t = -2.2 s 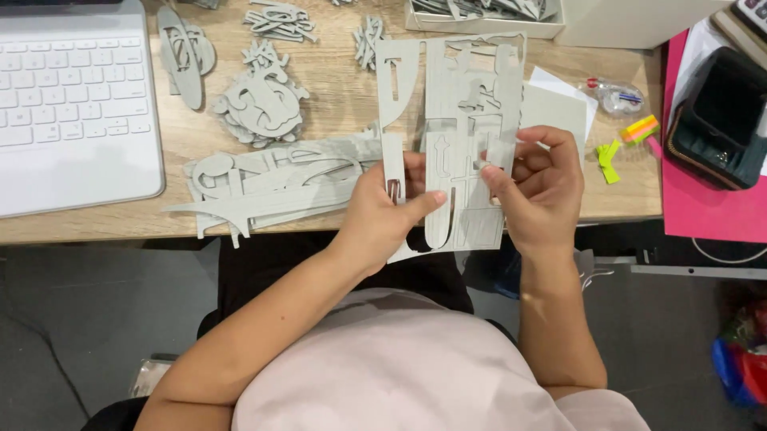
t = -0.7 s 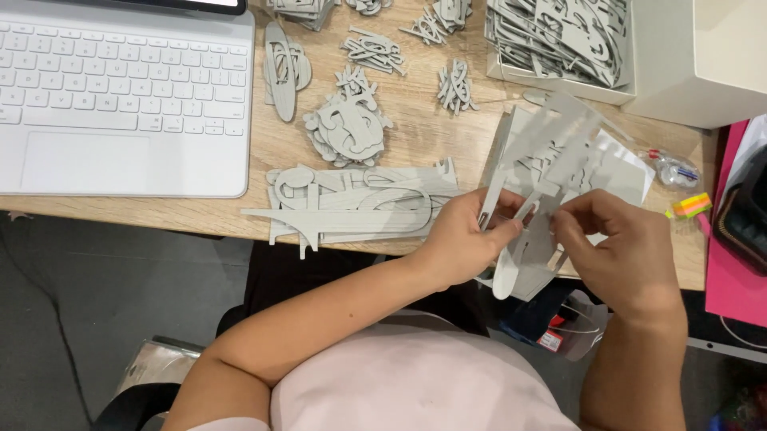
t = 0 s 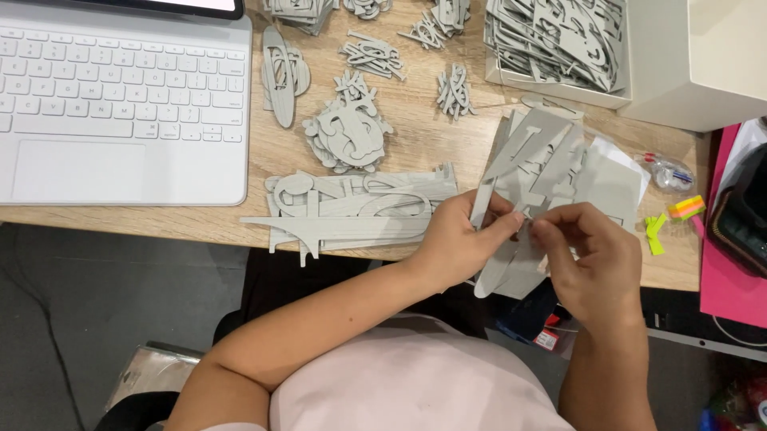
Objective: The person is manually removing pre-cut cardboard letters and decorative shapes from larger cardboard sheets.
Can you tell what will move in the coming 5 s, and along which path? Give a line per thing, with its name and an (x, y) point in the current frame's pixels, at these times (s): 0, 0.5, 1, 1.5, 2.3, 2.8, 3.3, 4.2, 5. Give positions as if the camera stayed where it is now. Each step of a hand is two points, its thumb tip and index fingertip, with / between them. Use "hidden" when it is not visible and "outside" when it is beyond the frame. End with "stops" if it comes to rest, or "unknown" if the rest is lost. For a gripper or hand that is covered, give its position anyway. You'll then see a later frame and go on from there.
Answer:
gray cardboard sheet with many cutouts: (531, 200) (518, 205) (519, 210) (517, 213) (513, 191) (504, 186) (521, 186) (507, 197) (513, 214)
small flared cardboard cutout: (536, 227) (528, 202) (481, 38) hidden hidden hidden hidden hidden hidden
left hand: (519, 216)/(511, 225) (514, 244)/(513, 209) (514, 247)/(516, 210) (508, 248)/(513, 201) (495, 227)/(505, 180) (506, 229)/(496, 175) (513, 233)/(503, 197) (511, 207)/(503, 208) (505, 213)/(505, 206)
right hand: (543, 223)/(542, 228) (544, 216)/(534, 196) (496, 45)/(493, 35) outside (564, 210)/(558, 190) (520, 228)/(528, 209) (530, 232)/(535, 217) (524, 242)/(537, 245) (521, 270)/(530, 271)

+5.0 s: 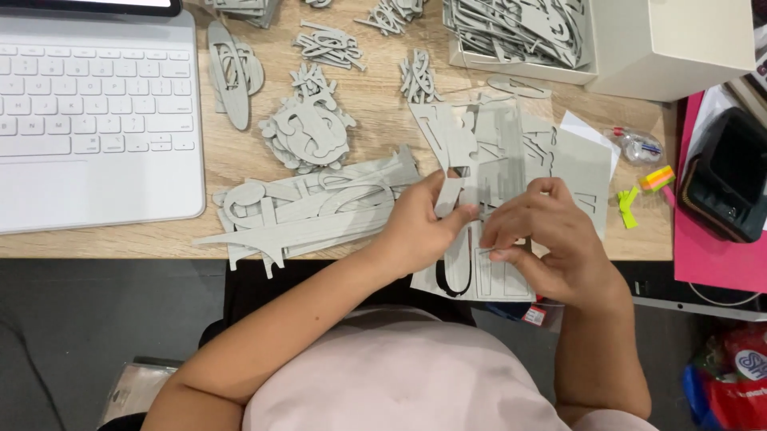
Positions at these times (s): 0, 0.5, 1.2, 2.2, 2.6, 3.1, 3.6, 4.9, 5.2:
gray cardboard sheet with many cutouts: (479, 198) (476, 190) (471, 181) (461, 149) (451, 137) (445, 135) (459, 134) (457, 137) (462, 133)
small narrow cardboard cutout: hidden hidden hidden hidden (491, 216) (514, 221) hidden hidden hidden
left hand: (472, 197)/(472, 189) (478, 217)/(470, 184) (467, 218)/(461, 160) (478, 217)/(453, 151) (465, 209)/(445, 153) (463, 203)/(440, 153) (472, 200)/(448, 161) (463, 184)/(447, 146) (465, 185)/(453, 156)
right hand: (488, 255)/(498, 255) outside/(410, 11) (464, 7)/(460, 5) (487, 242)/(502, 207) (482, 227)/(505, 203) (514, 216)/(519, 218) unknown

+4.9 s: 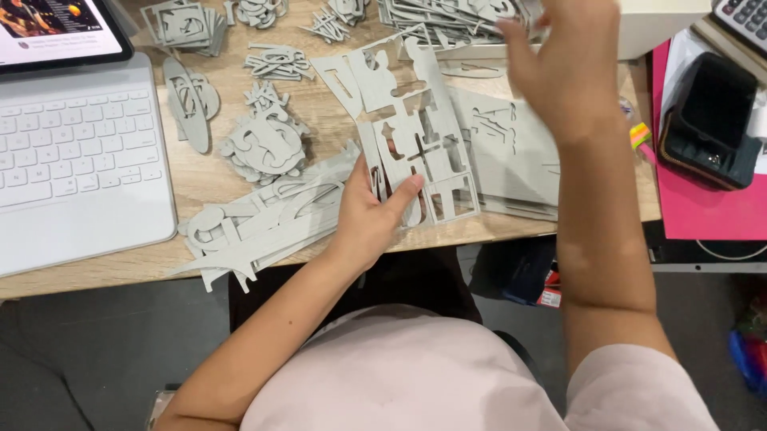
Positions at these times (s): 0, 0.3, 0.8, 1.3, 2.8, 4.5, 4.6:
gray cardboard sheet with many cutouts: (405, 132) (404, 127) (404, 140) (417, 139) (417, 198) outside outside
left hand: (418, 176)/(400, 142) (419, 177)/(404, 151) (423, 182)/(414, 166) (421, 183)/(418, 162) (430, 200)/(404, 142) outside/(473, 3) (519, 21)/(475, 35)
right hand: (492, 48)/(494, 23) (434, 200)/(426, 185) (433, 205)/(437, 197) (439, 219)/(445, 216) (222, 27)/(205, 4) (599, 153)/(600, 148) (585, 159)/(591, 154)

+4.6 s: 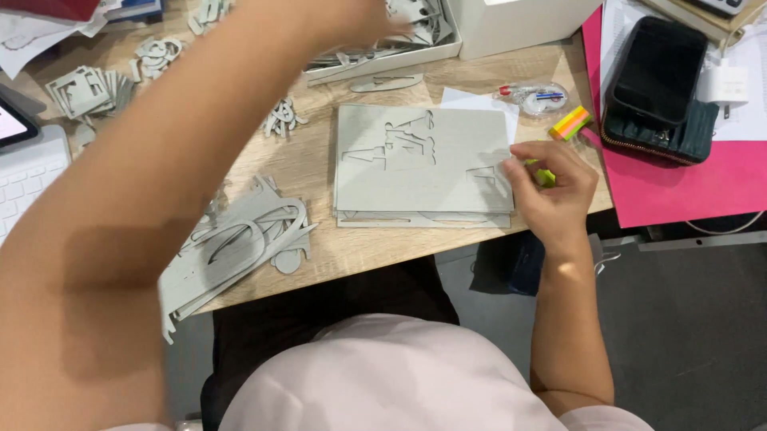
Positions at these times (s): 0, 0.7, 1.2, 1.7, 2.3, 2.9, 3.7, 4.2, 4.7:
gray cardboard sheet with few cutouts: (422, 159) (421, 157) (422, 138) (457, 83) (261, 209) (289, 230) (302, 206) (298, 229) (311, 240)
slender oval cardboard piece: (386, 83) (402, 79) hidden hidden hidden hidden hidden hidden hidden
left hand: (416, 25)/(368, 48) (356, 86)/(368, 92) (365, 35)/(390, 38) (285, 30)/(351, 59) (182, 245)/(269, 228) (294, 309)/(246, 250) (263, 224)/(255, 192) (265, 214)/(258, 197) (276, 214)/(280, 203)
right hand: (508, 158)/(512, 152) (467, 208)/(458, 182) (498, 171)/(474, 160) (542, 102)/(533, 122) (387, 196)/(372, 189) (376, 172)/(372, 157) (273, 213)/(267, 199) (277, 234)/(260, 206) (285, 231)/(281, 236)

